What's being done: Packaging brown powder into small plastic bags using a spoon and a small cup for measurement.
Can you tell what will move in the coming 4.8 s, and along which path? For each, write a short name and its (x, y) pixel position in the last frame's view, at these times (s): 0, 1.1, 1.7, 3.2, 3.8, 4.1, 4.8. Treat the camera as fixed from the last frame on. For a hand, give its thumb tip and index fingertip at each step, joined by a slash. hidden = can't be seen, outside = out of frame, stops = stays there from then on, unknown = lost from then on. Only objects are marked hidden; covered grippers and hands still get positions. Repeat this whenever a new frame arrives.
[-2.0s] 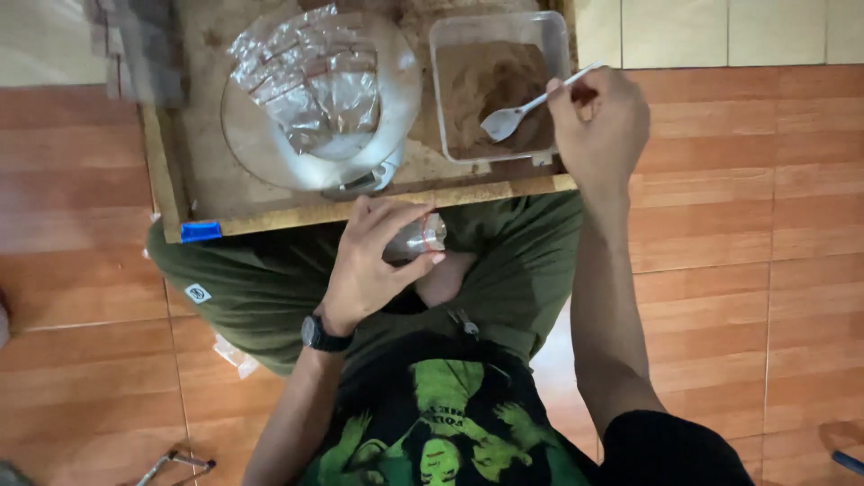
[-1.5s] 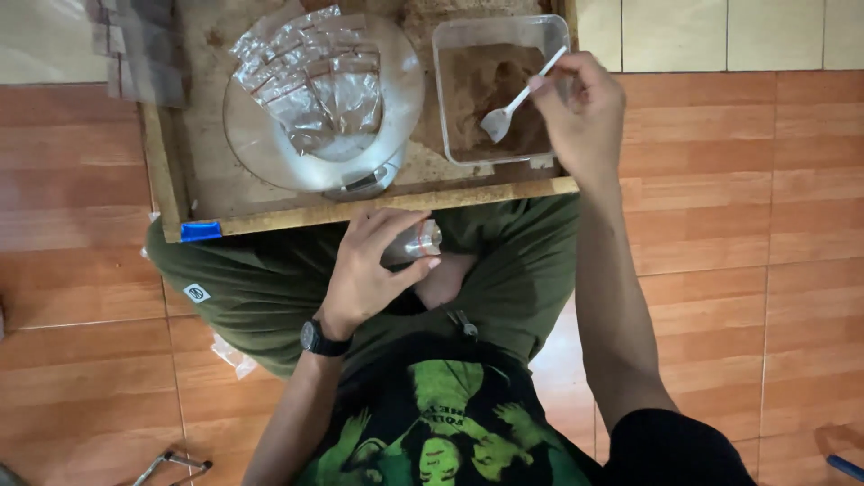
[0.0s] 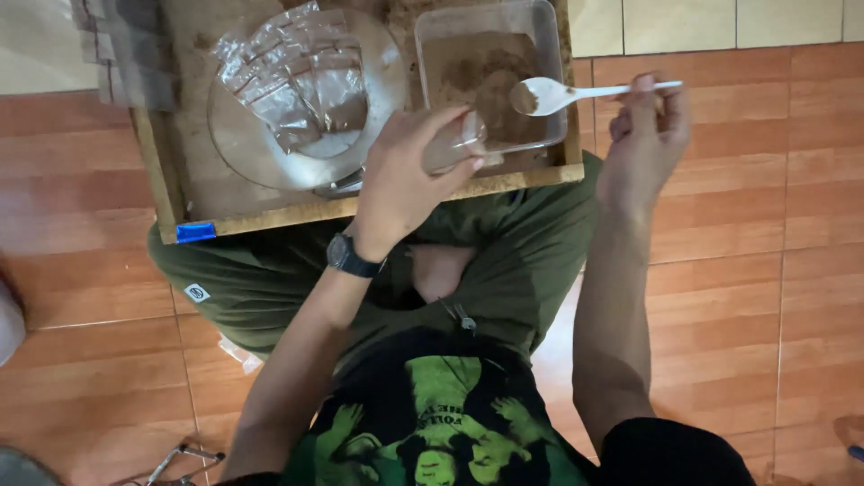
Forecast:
white plastic spoon: (591, 92) (682, 57) (523, 96) (595, 88) (573, 98) (610, 88) (517, 113)
small clear zip bag: (455, 140) (496, 99) (426, 125) (492, 122) (485, 128) (450, 110) (418, 134)
left hand: (475, 165)/(462, 107) (526, 128)/(497, 59) (450, 154)/(424, 93) (509, 142)/(495, 88) (506, 146)/(491, 90) (481, 136)/(445, 71) (447, 161)/(413, 99)
right hand: (646, 83)/(638, 78) (758, 35)/(757, 37) (540, 86)/(541, 82) (632, 69)/(635, 67) (603, 79)/(610, 74) (672, 72)/(674, 66) (538, 101)/(539, 101)

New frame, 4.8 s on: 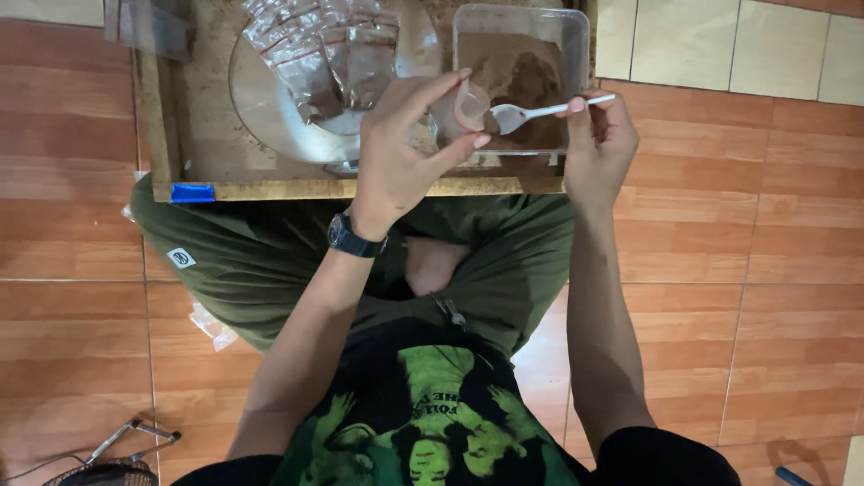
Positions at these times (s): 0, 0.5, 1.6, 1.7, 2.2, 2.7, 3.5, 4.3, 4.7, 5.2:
white plastic spoon: (551, 109) (590, 114) (632, 110) (629, 110) (645, 110) (636, 120) (560, 109) (598, 112) (619, 106) (692, 109)
small clear zip bag: (462, 112) (473, 117) (528, 132) (527, 131) (521, 131) (523, 131) (465, 131) (482, 139) (505, 141) (545, 124)
left hand: (484, 145)/(464, 75) (493, 148)/(480, 83) (540, 149)/(543, 95) (537, 150)/(543, 95) (535, 153)/(538, 93) (538, 153)/(538, 94) (485, 163)/(461, 98) (506, 172)/(486, 109) (528, 163)/(518, 106) (560, 152)/(558, 88)
right hand: (575, 100)/(574, 101) (636, 111)/(622, 109) (671, 97)/(672, 92) (665, 98)/(668, 94) (697, 99)/(695, 97) (670, 114)/(677, 112) (582, 109)/(582, 102) (630, 106)/(624, 108) (654, 100)/(648, 99) (748, 104)/(741, 102)

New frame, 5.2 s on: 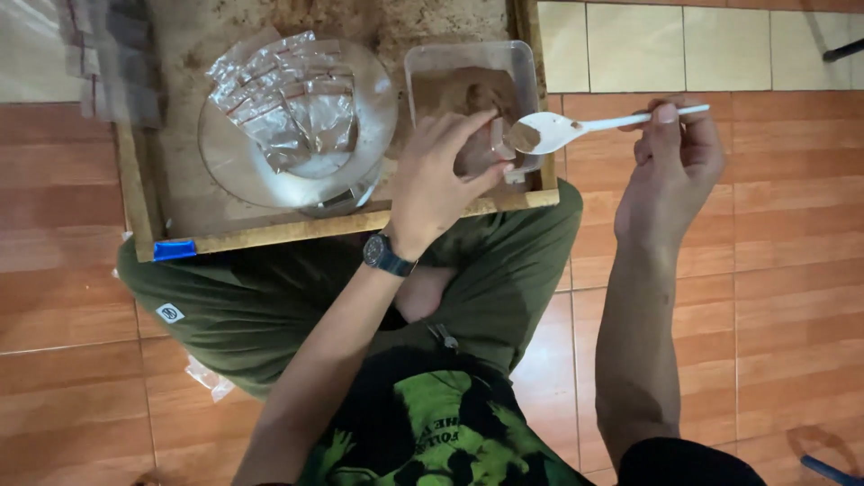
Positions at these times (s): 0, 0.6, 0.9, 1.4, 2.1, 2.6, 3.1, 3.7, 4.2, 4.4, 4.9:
white plastic spoon: (607, 123) (585, 130) (622, 113) (490, 145) stops
small clear zip bag: (486, 146) (490, 151) (448, 137) (414, 161) (416, 178) (400, 195) (384, 204) (362, 195) (353, 193) (351, 195) (347, 201)
left hand: (505, 170)/(491, 113) (508, 171)/(498, 118) (473, 161)/(436, 103) (430, 182)/(389, 130) (378, 188)/(380, 172) (372, 210)/(373, 203) (357, 219)/(347, 206) (334, 215)/(321, 203) (325, 207)/(320, 196) (327, 209)/(326, 195) (305, 213)/(304, 210)
right hand: (667, 107)/(661, 107) (616, 121)/(620, 119) (676, 114)/(677, 105) (531, 124)/(573, 94) (423, 178)/(422, 170) (394, 211)/(402, 198) (398, 208)/(404, 196) (370, 198)/(369, 196) (352, 203)/(355, 198) (349, 204)/(346, 202) (352, 204)/(356, 197)

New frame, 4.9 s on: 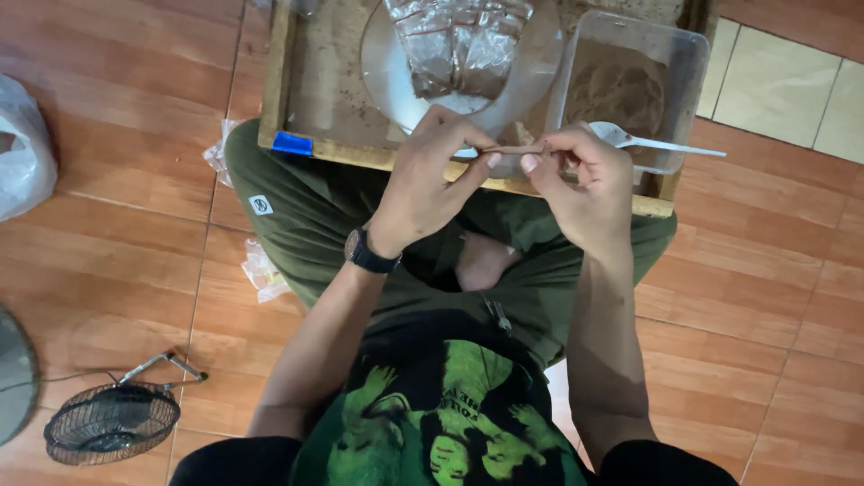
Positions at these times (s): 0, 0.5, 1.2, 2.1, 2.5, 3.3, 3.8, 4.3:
small clear zip bag: (510, 154) (469, 70) (451, 71) (464, 68) stops
small clear zip bag: hidden hidden hidden hidden hidden (396, 170) (527, 196) (523, 201)
left hand: (492, 150)/(493, 147) (438, 81)/(447, 39) (429, 80)/(444, 48) (240, 194)/(213, 172) (229, 166)/(237, 175) (411, 178)/(413, 174) (524, 208)/(541, 174) (536, 202)/(537, 164)
right hand: (523, 158)/(531, 152) (495, 71)/(494, 56) (455, 102)/(453, 68) (448, 126)/(449, 100) (511, 154)/(510, 146) (535, 185)/(539, 170) (545, 205)/(547, 199) (533, 210)/(538, 207)

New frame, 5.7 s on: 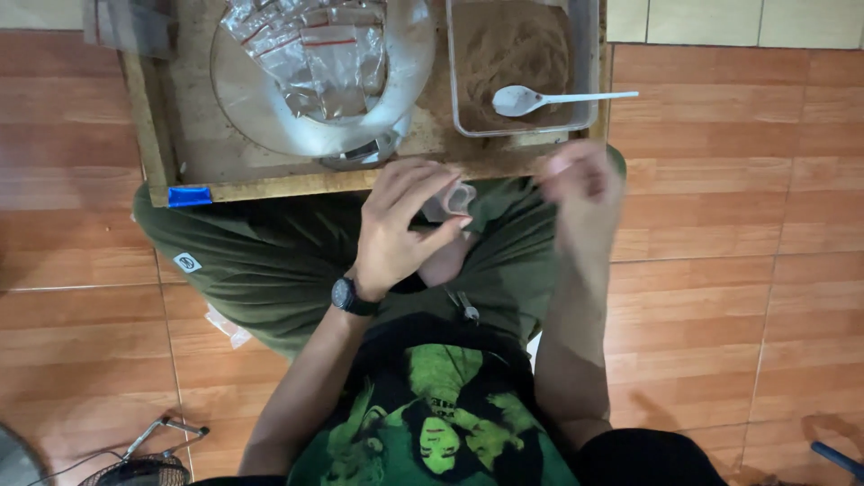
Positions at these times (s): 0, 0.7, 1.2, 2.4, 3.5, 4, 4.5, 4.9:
white plastic spoon: (563, 97) (549, 90) (531, 104) (596, 102) (642, 97) (630, 107) (682, 92) (575, 97)
small clear zip bag: (451, 201) (420, 218) (409, 221) (450, 168) (531, 120) (528, 121) (509, 110) (474, 114)
left hand: (467, 210)/(457, 170) (431, 233)/(424, 194) (427, 227)/(417, 193) (479, 189)/(457, 136) (544, 142)/(550, 79) (548, 142)/(544, 80) (533, 142)/(522, 74) (493, 143)/(478, 79)
right hand: (557, 157)/(556, 159) (559, 82)/(561, 74) (539, 115)/(528, 109) (639, 105)/(622, 103) (675, 82)/(661, 79) (645, 95)/(638, 94) (763, 82)/(747, 77) (602, 92)/(591, 92)

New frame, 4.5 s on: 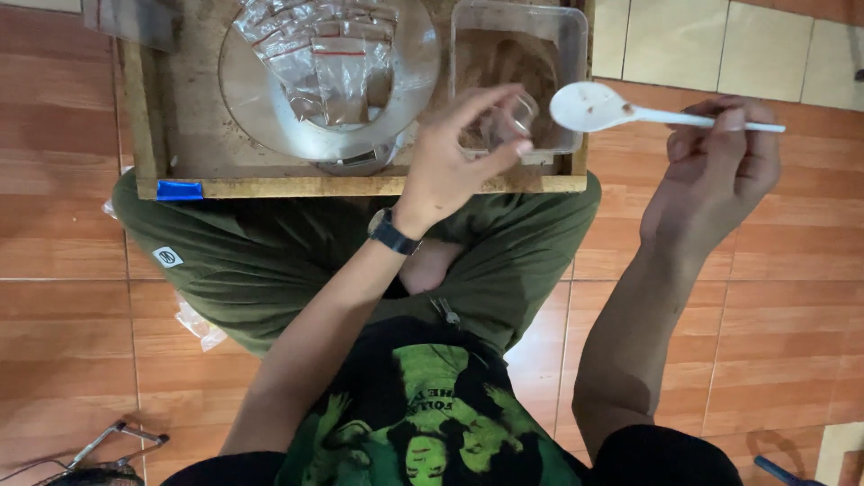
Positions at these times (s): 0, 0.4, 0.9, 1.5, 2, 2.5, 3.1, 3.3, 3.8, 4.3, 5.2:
white plastic spoon: (661, 116) (562, 114) (552, 120) (620, 106) (643, 108) (650, 111) (553, 117) (547, 120) (598, 114) (634, 100) (626, 102)
small clear zip bag: (505, 121) (472, 122) (460, 126) (505, 130) (521, 124) (512, 126) (473, 118) (471, 124) (493, 128) (517, 116) (519, 122)
left hand: (526, 154)/(519, 88) (488, 152)/(479, 89) (475, 155)/(465, 94) (518, 149)/(518, 94) (537, 142)/(536, 87) (525, 147)/(525, 89) (488, 148)/(477, 87) (488, 150)/(475, 92) (506, 151)/(503, 94) (527, 130)/(526, 82) (524, 137)/(529, 86)
right hand: (735, 113)/(721, 106) (589, 112)/(579, 111) (585, 109)/(572, 110) (679, 102)/(663, 99) (693, 93)/(678, 95) (694, 97)/(684, 99) (572, 113)/(566, 109) (565, 114)/(556, 112) (642, 110)/(621, 109) (696, 88)/(678, 87) (672, 82)/(650, 88)

